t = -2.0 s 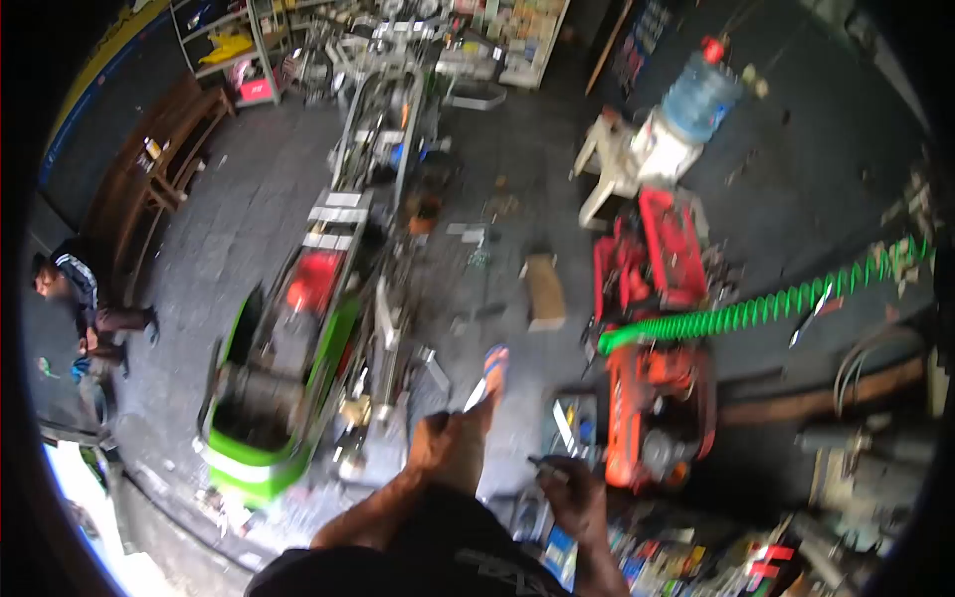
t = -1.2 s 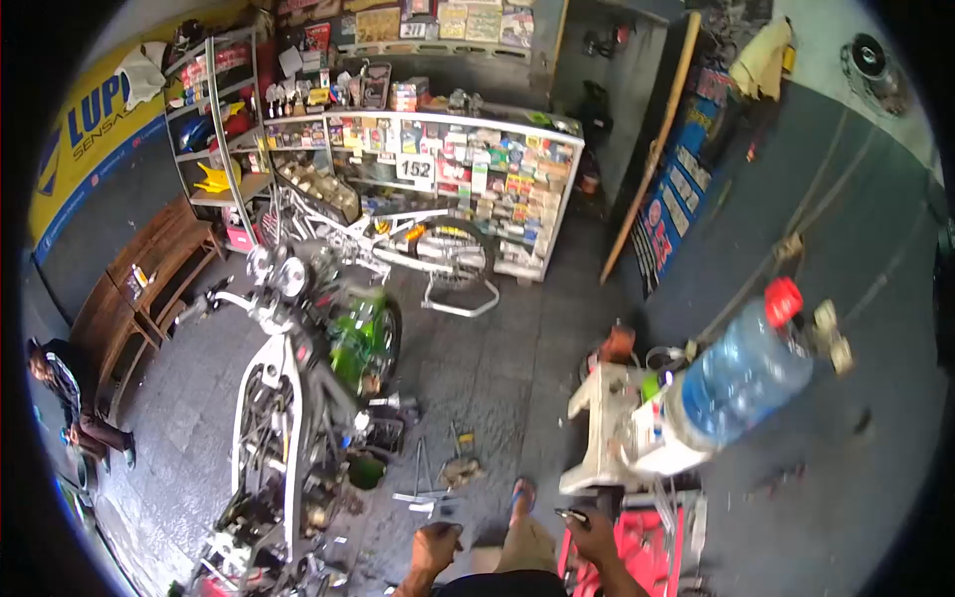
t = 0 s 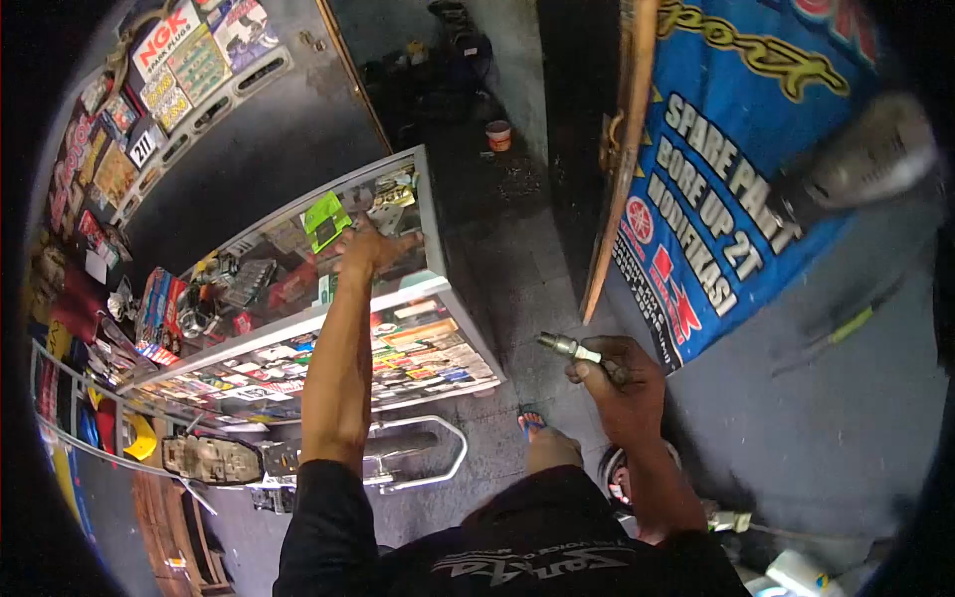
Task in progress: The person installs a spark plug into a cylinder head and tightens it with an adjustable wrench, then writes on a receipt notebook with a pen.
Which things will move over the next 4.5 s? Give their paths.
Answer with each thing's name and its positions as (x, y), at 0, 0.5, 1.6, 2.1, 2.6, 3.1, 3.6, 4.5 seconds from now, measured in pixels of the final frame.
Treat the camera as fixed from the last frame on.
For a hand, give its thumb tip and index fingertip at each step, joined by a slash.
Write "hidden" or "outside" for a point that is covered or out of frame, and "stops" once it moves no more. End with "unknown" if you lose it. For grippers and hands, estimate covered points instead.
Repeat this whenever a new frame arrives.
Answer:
spark plug: (570, 348) (471, 230) (345, 296) (353, 310) (356, 321) (374, 311) (382, 322) (396, 341)
round silver cylinder head: (386, 221) (363, 222) (347, 321) (345, 334) (343, 340) (353, 331) (358, 338) (372, 353)
left hand: (424, 236)/(357, 213) (364, 210)/(347, 211) (288, 360)/(326, 292) (300, 375)/(311, 303) (310, 386)/(305, 311) (343, 381)/(313, 301) (339, 389)/(311, 312) (370, 395)/(321, 322)
right hand: (580, 366)/(587, 351) (483, 237)/(484, 223) (349, 309)/(342, 286) (363, 327)/(351, 302) (363, 332)/(362, 315) (362, 307)/(388, 322) (381, 323)/(403, 335) (382, 334)/(404, 348)

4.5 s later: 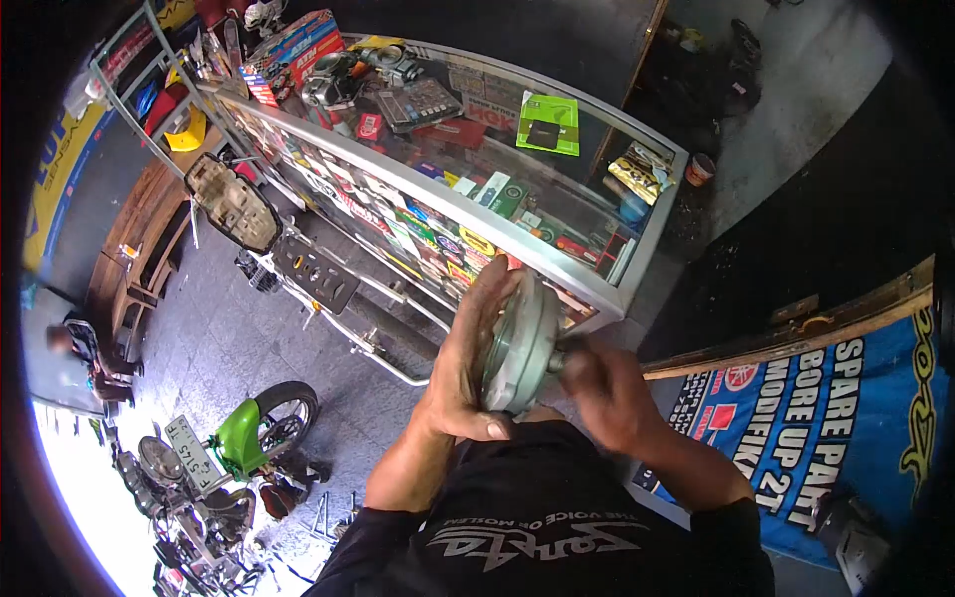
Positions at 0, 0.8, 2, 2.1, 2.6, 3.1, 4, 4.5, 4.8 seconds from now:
spark plug: (558, 363) (554, 384) (553, 367) (551, 363) (527, 349) (502, 337) (360, 280) (238, 298) (243, 294)
round silver cylinder head: (521, 345) (551, 388) (512, 351) (511, 349) (492, 338) (452, 322) (337, 278) (226, 294) (221, 294)
left hand: (512, 438)/(496, 261) (541, 480)/(527, 299) (494, 426)/(480, 259) (495, 425)/(479, 258) (478, 412)/(461, 250) (434, 399)/(424, 239) (367, 368)/(233, 197) (247, 357)/(178, 246) (230, 346)/(156, 250)
right hand: (555, 348)/(555, 369) (578, 394)/(570, 364) (546, 378)/(546, 350) (533, 382)/(550, 341) (531, 344)/(530, 358) (480, 348)/(495, 318) (392, 250)/(360, 239) (247, 323)/(251, 310) (251, 333)/(236, 294)

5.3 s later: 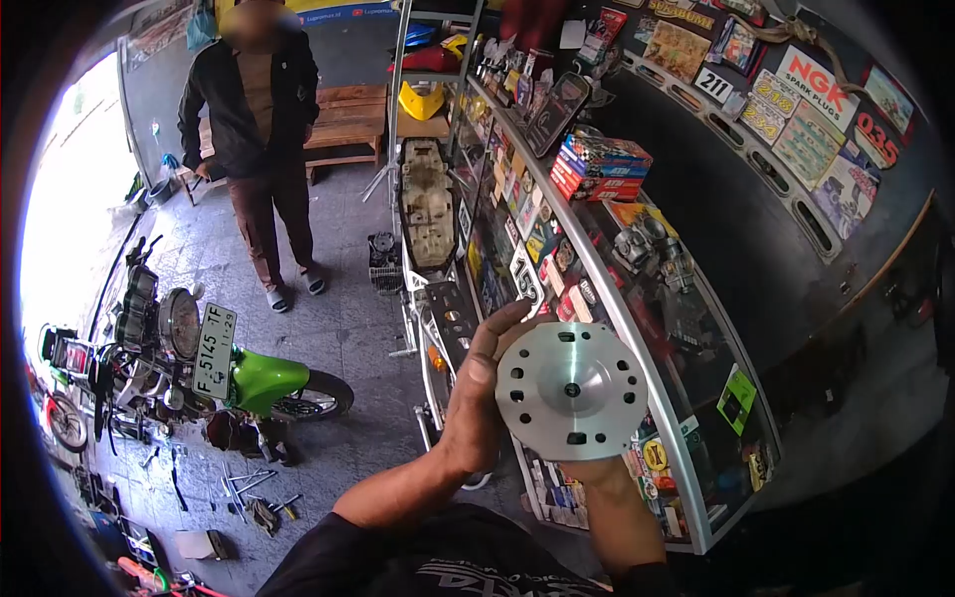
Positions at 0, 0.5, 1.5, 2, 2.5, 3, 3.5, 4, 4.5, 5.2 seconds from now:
spark plug: (571, 390) (512, 505) hidden hidden hidden hidden hidden hidden hidden (634, 470)
round silver cylinder head: (571, 390) (552, 478) hidden hidden hidden hidden (483, 472) (478, 469) (486, 481) (609, 461)
left hand: (478, 357)/(525, 309) (438, 489)/(505, 377) (525, 510)/(497, 441) (489, 458)/(483, 442) (514, 461)/(485, 426) (491, 456)/(468, 433) (483, 463)/(471, 432) (446, 449)/(446, 433) (463, 474)/(462, 462) (528, 463)/(531, 474)
right hand: (533, 421)/(540, 366) (522, 479)/(524, 448) (492, 488)/(485, 471) (505, 498)/(498, 475) (512, 476)/(504, 456) (495, 496)/(490, 470) (488, 494)/(478, 477) (501, 481)/(492, 465) (507, 501)/(497, 478) (617, 477)/(622, 462)

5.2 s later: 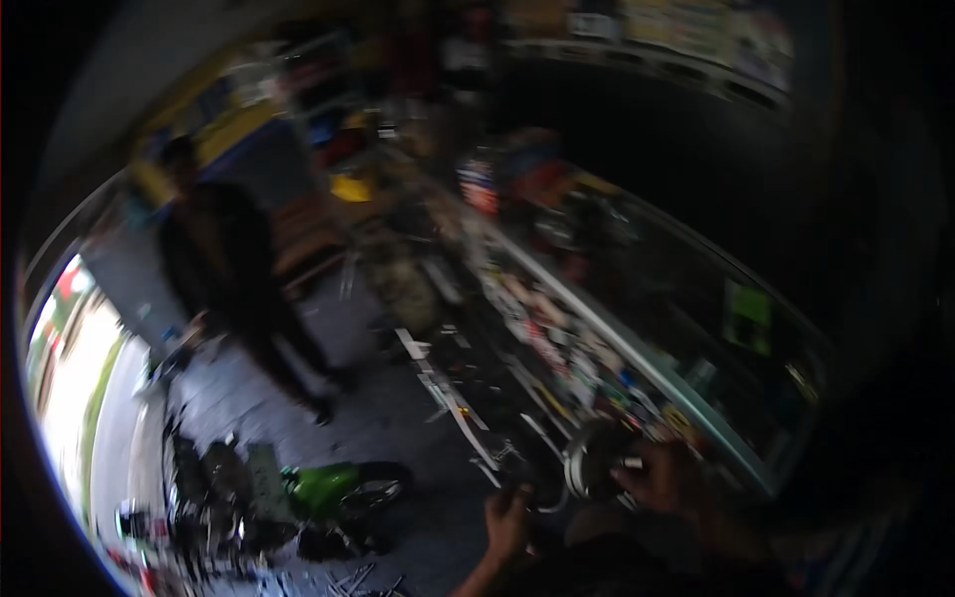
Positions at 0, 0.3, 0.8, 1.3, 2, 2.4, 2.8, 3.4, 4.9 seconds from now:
spark plug: (630, 463) (779, 427) (631, 539) outside outside outside outside outside outside
round silver cylinder head: (601, 461) (755, 432) (618, 552) outside outside outside outside outside outside
left hand: (527, 488)/(537, 496) (613, 475)/(619, 477) (585, 531)/(601, 511) outside outside outside outside outside outside
right hand: (615, 475)/(620, 456) (763, 437)/(771, 423) (622, 550)/(617, 532) outside outside outside outside outside outside

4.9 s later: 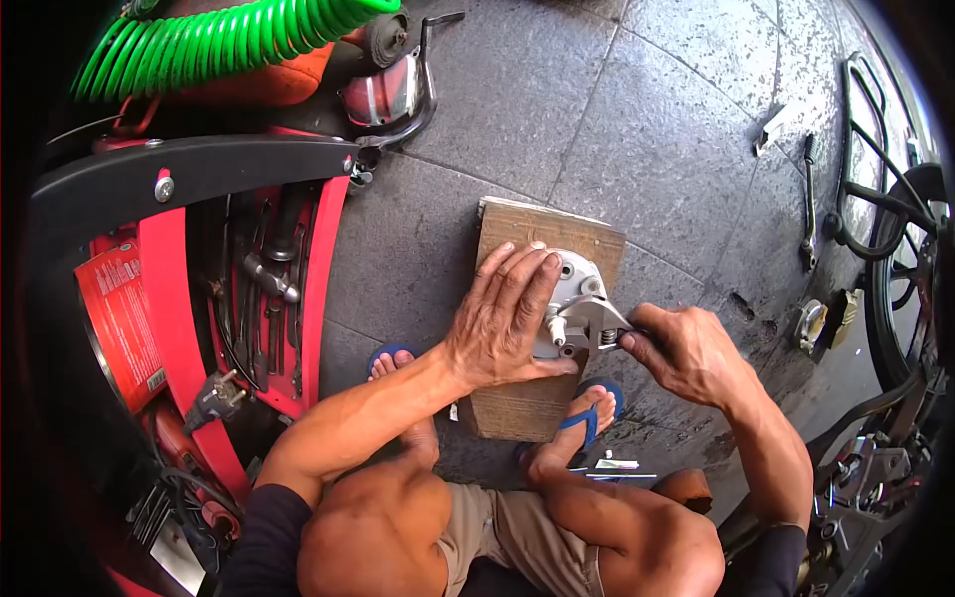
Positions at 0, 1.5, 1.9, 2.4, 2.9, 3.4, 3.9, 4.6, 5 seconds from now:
round silver cylinder head: (560, 303) (562, 310) (557, 310) (561, 305) (572, 290) stops
adjustable wrench: (627, 328) (586, 365) (619, 339) (614, 322) (620, 330) (602, 361) (593, 363) (628, 323) (635, 323)
left hand: (567, 367)/(556, 255) (576, 342)/(553, 263) (575, 355)/(550, 262) (577, 349)/(572, 258) (580, 342)/(573, 256) (584, 327)/(571, 258) (584, 331)/(576, 258) (570, 354)/(601, 257) (576, 350)/(596, 258)
right hand: (628, 340)/(644, 335) (580, 360)/(594, 366) (612, 345)/(632, 336) (608, 335)/(620, 313) (614, 351)/(636, 336) (580, 372)/(610, 368) (584, 372)/(592, 377) (616, 338)/(636, 337) (618, 336)/(645, 331)

